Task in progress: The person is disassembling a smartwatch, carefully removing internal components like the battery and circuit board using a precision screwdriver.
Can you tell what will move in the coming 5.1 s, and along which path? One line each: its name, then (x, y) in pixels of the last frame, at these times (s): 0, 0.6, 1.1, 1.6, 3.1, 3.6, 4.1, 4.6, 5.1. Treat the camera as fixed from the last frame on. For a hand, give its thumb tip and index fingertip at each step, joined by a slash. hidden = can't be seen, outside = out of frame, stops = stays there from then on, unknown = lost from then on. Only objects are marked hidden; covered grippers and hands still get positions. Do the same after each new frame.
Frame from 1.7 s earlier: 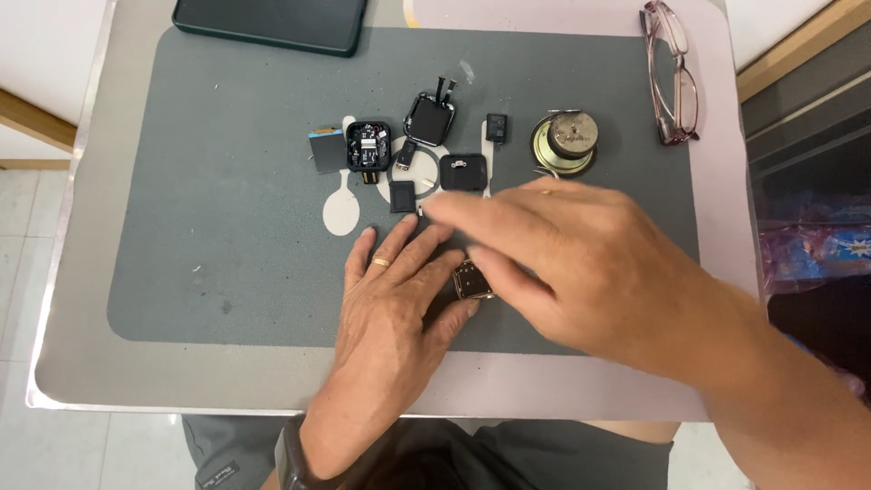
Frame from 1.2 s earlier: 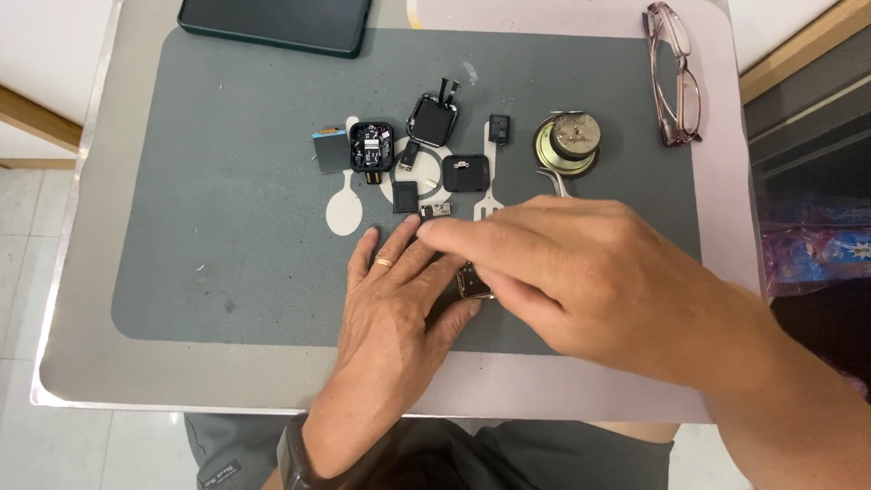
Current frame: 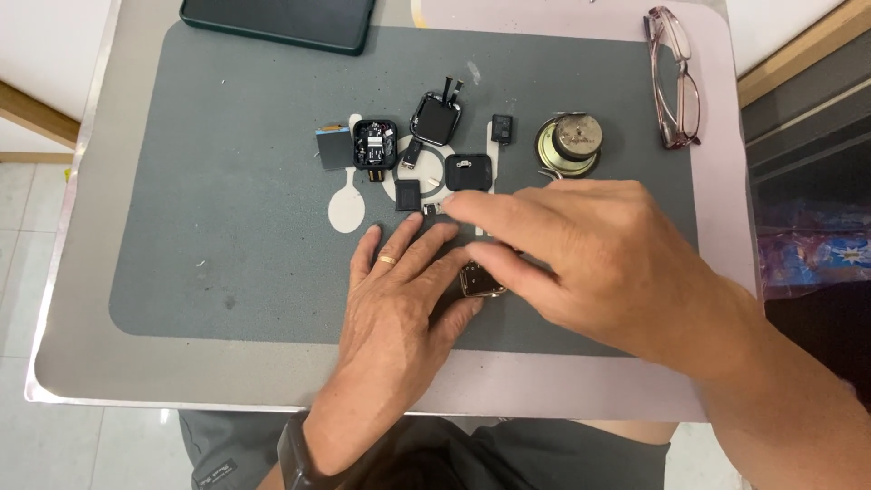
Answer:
right hand: (479, 235)/(457, 215) (482, 244)/(445, 228) (483, 233)/(459, 214) (493, 245)/(427, 228) (487, 227)/(459, 191) (475, 223)/(448, 182) (491, 229)/(436, 203) (506, 239)/(445, 214) (487, 228)/(452, 203)

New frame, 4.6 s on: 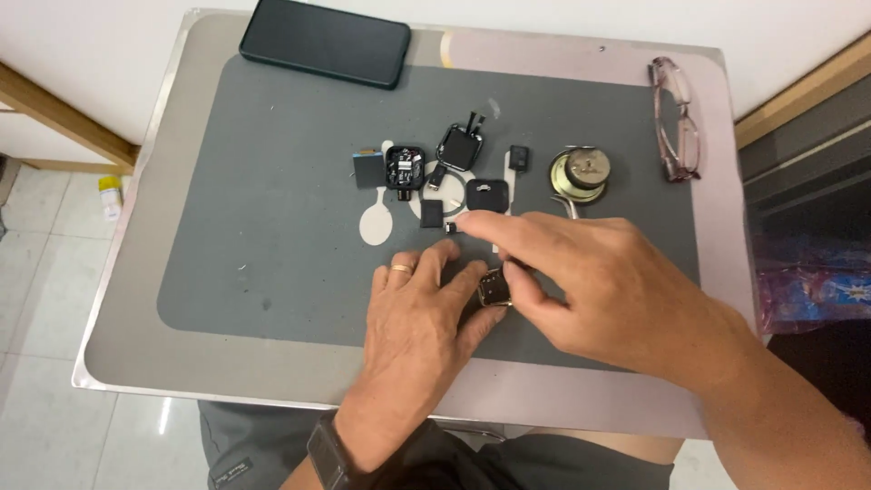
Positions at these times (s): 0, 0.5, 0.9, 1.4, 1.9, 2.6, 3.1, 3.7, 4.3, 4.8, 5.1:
right hand: (518, 252)/(467, 227) (502, 241)/(473, 218) (505, 249)/(468, 224) (497, 251)/(479, 223) (499, 252)/(481, 223) (502, 259)/(479, 226) (512, 255)/(484, 219) (514, 268)/(479, 232) (514, 261)/(479, 218) (505, 260)/(506, 196) (518, 258)/(477, 220)

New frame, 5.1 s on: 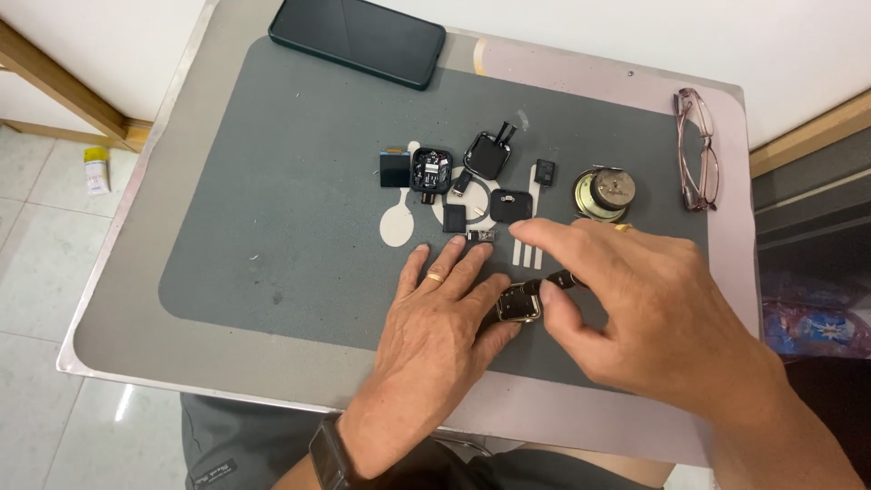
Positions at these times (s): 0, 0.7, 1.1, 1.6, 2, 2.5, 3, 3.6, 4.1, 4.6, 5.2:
right hand: (556, 274)/(521, 232) (537, 257)/(521, 230) (537, 269)/(521, 227) (545, 270)/(534, 263) (540, 268)/(520, 231) (545, 284)/(511, 238) (539, 272)/(523, 236) (546, 272)/(516, 234) (549, 283)/(512, 237) (547, 279)/(514, 241) (534, 269)/(523, 239)

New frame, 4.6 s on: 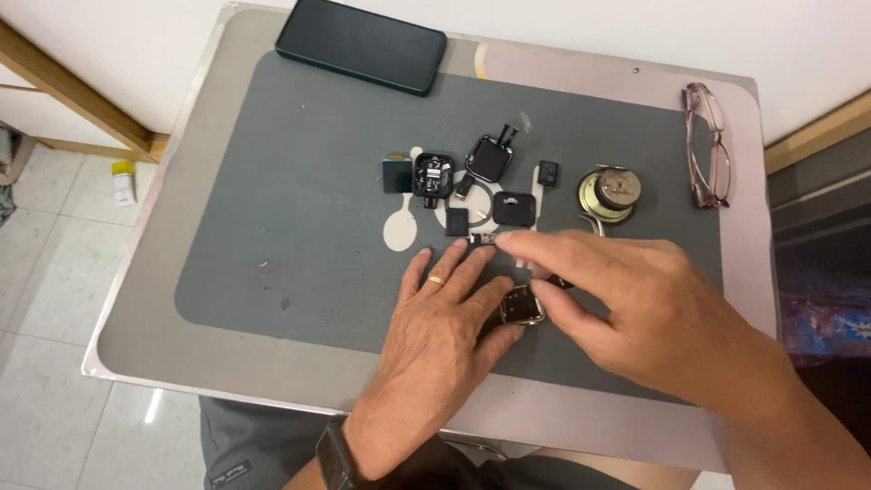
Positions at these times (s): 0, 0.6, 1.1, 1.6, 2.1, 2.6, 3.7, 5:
right hand: (544, 281)/(508, 244) (530, 271)/(517, 242) (526, 263)/(512, 249) (554, 252)/(521, 236) (558, 274)/(503, 244) (545, 248)/(516, 244) (542, 257)/(513, 237) (547, 258)/(512, 241)

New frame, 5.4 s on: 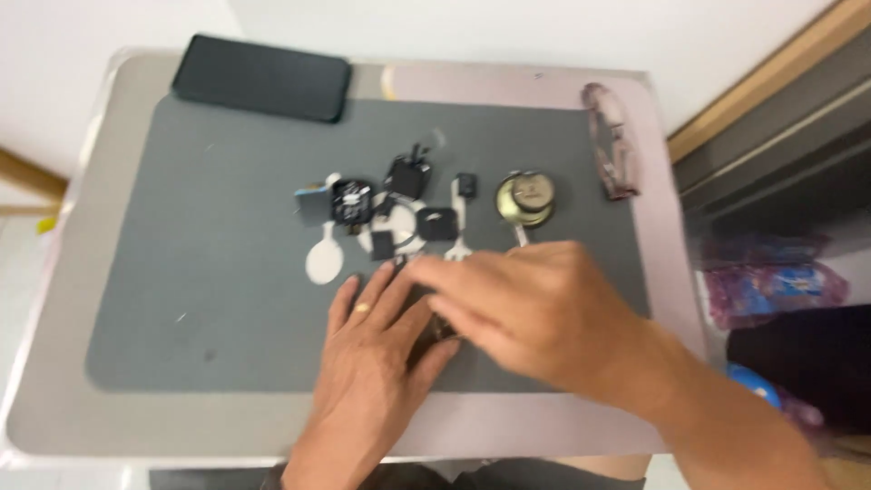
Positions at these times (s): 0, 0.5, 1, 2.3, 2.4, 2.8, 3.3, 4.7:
right hand: (439, 285)/(418, 278) (444, 284)/(433, 258) (454, 279)/(419, 270) (456, 297)/(405, 278) (445, 293)/(411, 273) (448, 301)/(407, 276) (439, 287)/(428, 270) (437, 291)/(414, 288)

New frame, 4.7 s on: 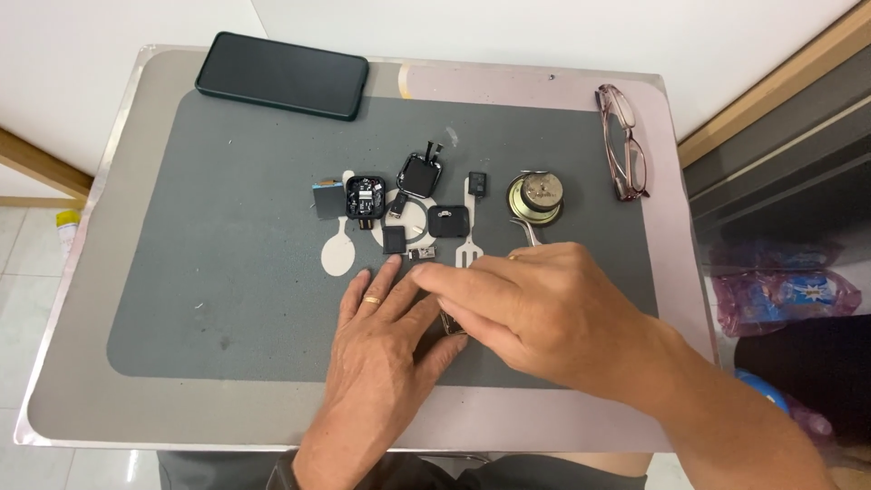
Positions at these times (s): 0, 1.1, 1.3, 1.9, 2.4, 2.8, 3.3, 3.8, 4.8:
right hand: (446, 284)/(425, 280) (455, 282)/(434, 274) (475, 299)/(413, 286) (442, 286)/(439, 274) (463, 279)/(427, 273) (447, 282)/(434, 272) (457, 285)/(433, 275) (468, 287)/(421, 278) (458, 290)/(424, 281)

